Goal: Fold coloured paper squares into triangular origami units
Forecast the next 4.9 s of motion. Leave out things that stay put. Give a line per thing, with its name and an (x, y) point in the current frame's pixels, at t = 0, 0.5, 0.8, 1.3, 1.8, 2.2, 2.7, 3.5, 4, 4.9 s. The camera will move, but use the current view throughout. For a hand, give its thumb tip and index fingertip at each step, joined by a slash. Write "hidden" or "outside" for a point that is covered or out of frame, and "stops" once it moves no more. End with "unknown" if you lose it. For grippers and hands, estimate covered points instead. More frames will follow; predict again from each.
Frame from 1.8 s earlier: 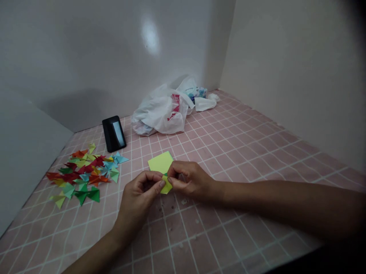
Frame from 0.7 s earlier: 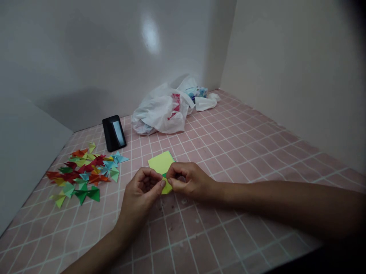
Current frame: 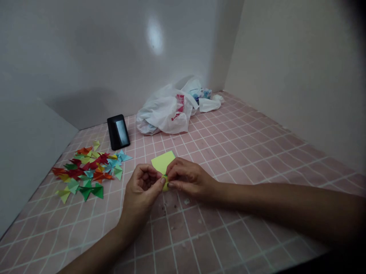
left hand: (165, 178)/(155, 174) (167, 179)/(164, 172) (166, 180)/(165, 171) (166, 181)/(164, 173) (162, 177)/(156, 173) (162, 176)/(164, 170) (162, 175)/(163, 178) (165, 176)/(168, 178) (169, 181)/(168, 185) (168, 177)/(167, 182)
right hand: (167, 184)/(172, 187) (172, 181)/(174, 185) (173, 181)/(175, 185) (171, 183)/(174, 186) (166, 184)/(171, 184) (171, 179)/(177, 183) (170, 176)/(174, 177) (167, 183)/(178, 187) (170, 177)/(174, 179) (169, 175)/(175, 178)

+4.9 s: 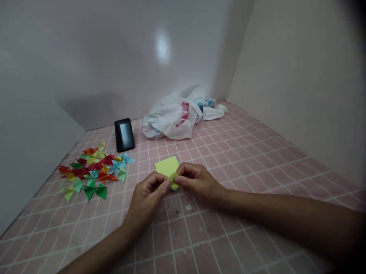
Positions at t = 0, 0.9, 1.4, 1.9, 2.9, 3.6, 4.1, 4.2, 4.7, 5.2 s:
folded yellow paper: (173, 182) (173, 183) (175, 183) (176, 182) (174, 189) (175, 191) (175, 193) (174, 192) (168, 184) (173, 184)
left hand: (172, 181)/(171, 187) (170, 179)/(173, 185) (170, 180)/(171, 180) (170, 179)/(172, 178) (173, 183)/(171, 182) (173, 184)/(172, 187) (175, 185)/(173, 189) (172, 182)/(170, 189) (166, 176)/(163, 182) (172, 179)/(171, 181)
right hand: (173, 179)/(179, 183) (175, 178)/(178, 185) (175, 177)/(178, 184) (176, 174)/(179, 182) (175, 182)/(178, 189) (174, 184)/(178, 189) (174, 185)/(178, 191) (174, 184)/(177, 190) (175, 177)/(183, 185) (173, 180)/(177, 185)

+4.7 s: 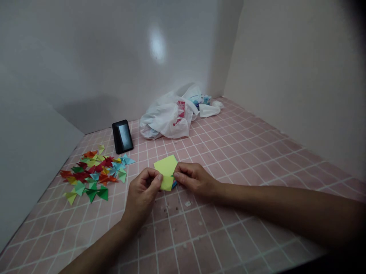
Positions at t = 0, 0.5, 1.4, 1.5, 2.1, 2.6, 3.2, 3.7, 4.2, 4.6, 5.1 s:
folded yellow paper: (166, 183) (171, 183) (170, 177) (170, 178) (173, 178) (166, 166) (158, 153) (156, 168) (163, 176) stops
left hand: (164, 175)/(161, 181) (169, 178)/(169, 180) (173, 181)/(172, 186) (173, 182)/(172, 189) (184, 186)/(180, 190) (173, 170)/(168, 183) (157, 165)/(157, 174) (153, 169)/(151, 171) (162, 176)/(159, 181) (162, 176)/(161, 176) (160, 176)/(157, 174)
right hand: (172, 176)/(180, 183) (171, 179)/(175, 183) (172, 175)/(176, 178) (171, 176)/(175, 179) (176, 176)/(180, 180) (169, 164)/(173, 169) (160, 152)/(165, 153) (157, 163)/(160, 169) (165, 172)/(167, 180) (164, 174)/(165, 178) (166, 175)/(166, 178)

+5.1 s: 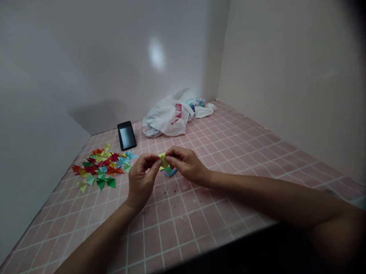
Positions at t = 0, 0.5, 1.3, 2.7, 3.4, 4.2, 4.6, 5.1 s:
right hand: (165, 159)/(166, 162) (166, 157)/(168, 164) (165, 158)/(167, 164) (169, 161)/(166, 163) (168, 160)/(167, 162) (163, 163)/(163, 161) (168, 159)/(162, 155) (167, 157)/(165, 159)

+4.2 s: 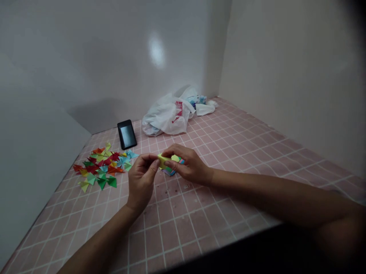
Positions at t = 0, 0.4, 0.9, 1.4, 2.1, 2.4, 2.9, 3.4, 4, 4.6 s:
right hand: (163, 163)/(163, 160) (168, 158)/(162, 154) (167, 156)/(165, 158) (166, 158)/(165, 157) (167, 160)/(167, 162) (168, 161)/(167, 164) (171, 159)/(169, 161) (167, 159)/(165, 162) stops

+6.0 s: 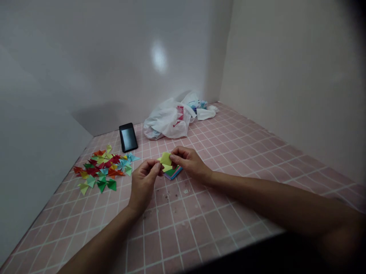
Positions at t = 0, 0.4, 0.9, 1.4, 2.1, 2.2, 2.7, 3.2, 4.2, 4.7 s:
left hand: (161, 163)/(162, 165) (159, 164)/(162, 167) (161, 163)/(162, 168) (166, 166)/(165, 165) (163, 164)/(163, 166) (162, 164)/(162, 167) (164, 165)/(164, 168) (167, 167)/(167, 172) (165, 164)/(163, 169) (167, 166)/(166, 172)
right hand: (169, 157)/(171, 160) (168, 159)/(172, 162) (168, 160)/(172, 163) (166, 164)/(172, 168) (167, 164)/(170, 167) (167, 164)/(170, 165) (167, 162)/(168, 164) (168, 161)/(167, 161) (167, 158)/(165, 158) (166, 165)/(170, 166)

